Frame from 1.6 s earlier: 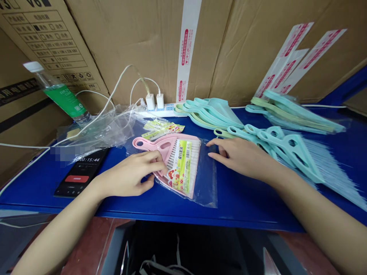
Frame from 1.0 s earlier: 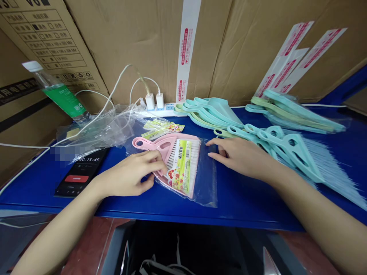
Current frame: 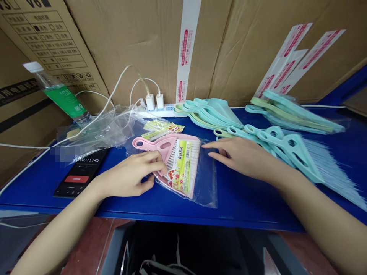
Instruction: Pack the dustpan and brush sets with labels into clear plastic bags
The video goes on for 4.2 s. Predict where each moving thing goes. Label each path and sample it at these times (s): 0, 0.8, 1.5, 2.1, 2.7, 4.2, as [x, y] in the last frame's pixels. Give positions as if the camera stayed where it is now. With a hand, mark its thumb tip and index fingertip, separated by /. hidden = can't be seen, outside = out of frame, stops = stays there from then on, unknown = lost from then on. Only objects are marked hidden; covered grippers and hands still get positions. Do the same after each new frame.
pink dustpan and brush set in labeled clear bag: [177, 161] [177, 162] [175, 170] [180, 178] [186, 154] [185, 149]
left hand: [150, 174]/[162, 178] [144, 172]/[162, 177] [166, 196]/[155, 184] [166, 211]/[154, 187] [169, 186]/[163, 172] [168, 167]/[164, 170]
right hand: [209, 152]/[200, 149] [206, 148]/[194, 141] [208, 159]/[208, 166] [197, 161]/[188, 146] [206, 142]/[201, 131] [205, 169]/[202, 166]

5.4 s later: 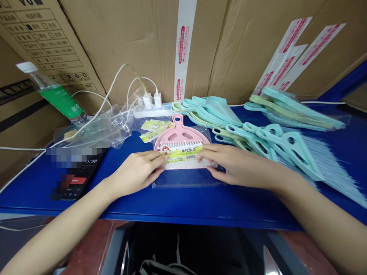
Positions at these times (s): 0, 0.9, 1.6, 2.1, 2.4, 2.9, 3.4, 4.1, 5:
right hand: [209, 165]/[196, 166] [206, 164]/[200, 169] [198, 163]/[201, 168] [195, 163]/[199, 168] [195, 157]/[198, 165] [197, 156]/[196, 167] [196, 159]/[196, 166] [197, 163]/[197, 168] [196, 160]/[198, 168]

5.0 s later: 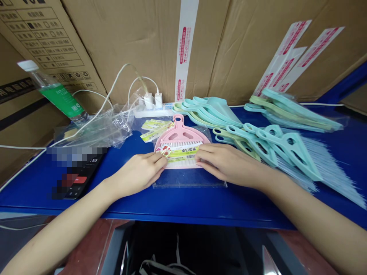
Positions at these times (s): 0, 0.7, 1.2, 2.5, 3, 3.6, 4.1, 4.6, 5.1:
right hand: [197, 160]/[199, 168] [196, 165]/[201, 170] [196, 165]/[200, 170] [198, 168]/[211, 175] [198, 162]/[202, 170] [198, 164]/[198, 169] stops

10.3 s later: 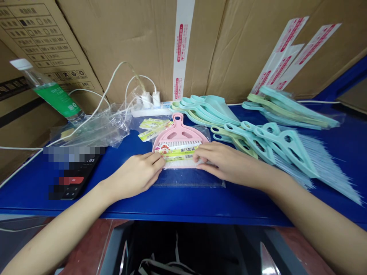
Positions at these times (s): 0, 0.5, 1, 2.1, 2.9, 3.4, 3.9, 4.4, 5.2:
right hand: [196, 163]/[197, 168] [196, 163]/[197, 168] [198, 163]/[198, 168] [197, 163]/[197, 167] [197, 163]/[202, 170] [198, 161]/[201, 168] [195, 160]/[201, 151] [221, 133]/[219, 126] [215, 145]/[201, 147]

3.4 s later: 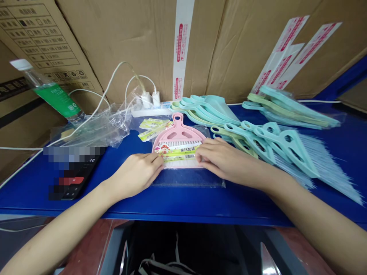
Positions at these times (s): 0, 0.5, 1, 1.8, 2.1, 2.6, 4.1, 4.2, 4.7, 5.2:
left hand: [162, 166]/[157, 170] [160, 164]/[157, 168] [159, 165]/[157, 167] [160, 164]/[160, 168] [159, 165]/[163, 169] [143, 168]/[159, 172] [161, 156]/[158, 160] [161, 156]/[159, 159] [160, 156]/[155, 161] [157, 154]/[158, 152]
right hand: [198, 161]/[201, 167] [195, 160]/[201, 151] [221, 132]/[219, 126] [215, 145]/[201, 147] [214, 153]/[204, 164] [224, 171]/[211, 177] [202, 158]/[206, 168] [203, 157]/[205, 166] [206, 157]/[195, 156] [207, 155]/[194, 155]

